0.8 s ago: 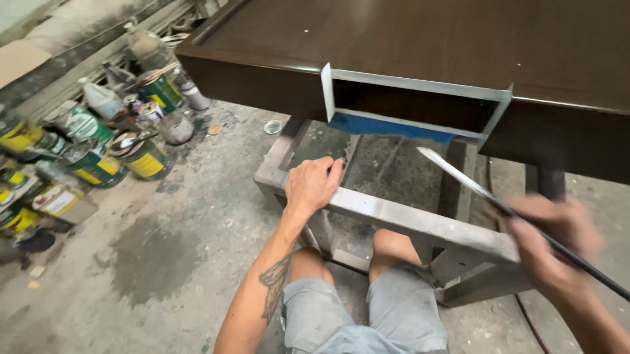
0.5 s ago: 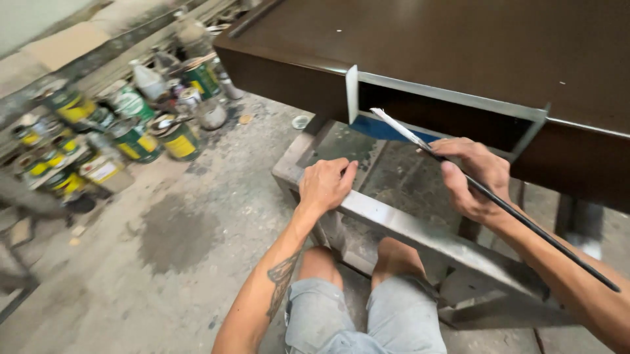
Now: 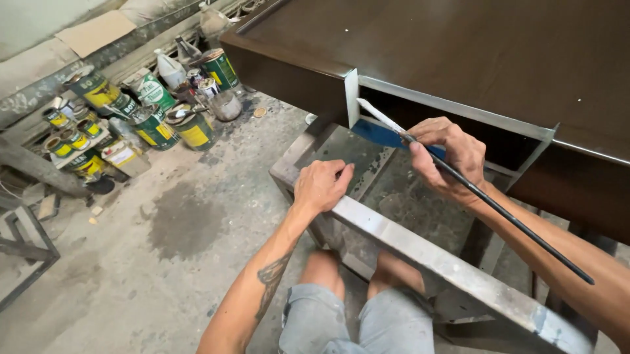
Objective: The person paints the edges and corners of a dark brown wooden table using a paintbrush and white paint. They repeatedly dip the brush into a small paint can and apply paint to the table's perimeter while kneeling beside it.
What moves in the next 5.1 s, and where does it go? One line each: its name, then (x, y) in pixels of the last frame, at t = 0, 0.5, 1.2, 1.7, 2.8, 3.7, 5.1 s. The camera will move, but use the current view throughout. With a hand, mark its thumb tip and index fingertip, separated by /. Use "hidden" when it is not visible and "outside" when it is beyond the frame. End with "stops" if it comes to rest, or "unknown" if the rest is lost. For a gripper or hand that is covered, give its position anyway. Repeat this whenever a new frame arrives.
long black-handled paintbrush: (475, 190) (464, 177) (443, 165) (436, 160) (438, 164) (439, 178) (430, 198)
right hand: (412, 141)/(417, 140) (406, 138)/(410, 135) (398, 130)/(404, 123) (395, 129)/(402, 122) (393, 132)/(399, 124) (395, 143)/(400, 138) (384, 160)/(386, 158)

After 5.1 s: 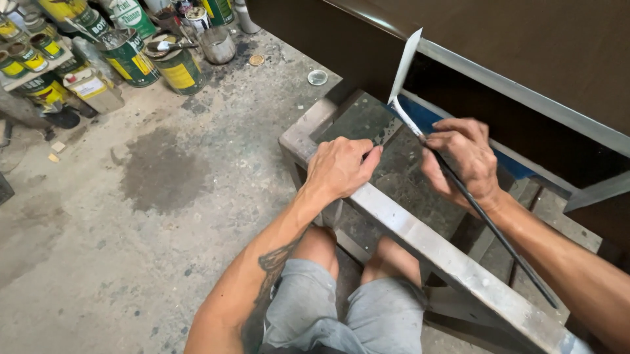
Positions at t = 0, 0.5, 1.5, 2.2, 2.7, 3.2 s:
long black-handled paintbrush: (472, 202) (485, 212) (511, 312) (442, 274) (392, 259) (419, 274)
left hand: (379, 152)/(361, 169) (379, 151)/(361, 168) (379, 160)/(355, 172) (347, 208)/(338, 177) (338, 193)/(340, 167) (342, 194)/(339, 165)
right hand: (424, 149)/(427, 146) (435, 154)/(437, 151) (494, 297)/(491, 281) (440, 250)/(447, 248) (412, 217)/(420, 221) (448, 246)/(456, 243)

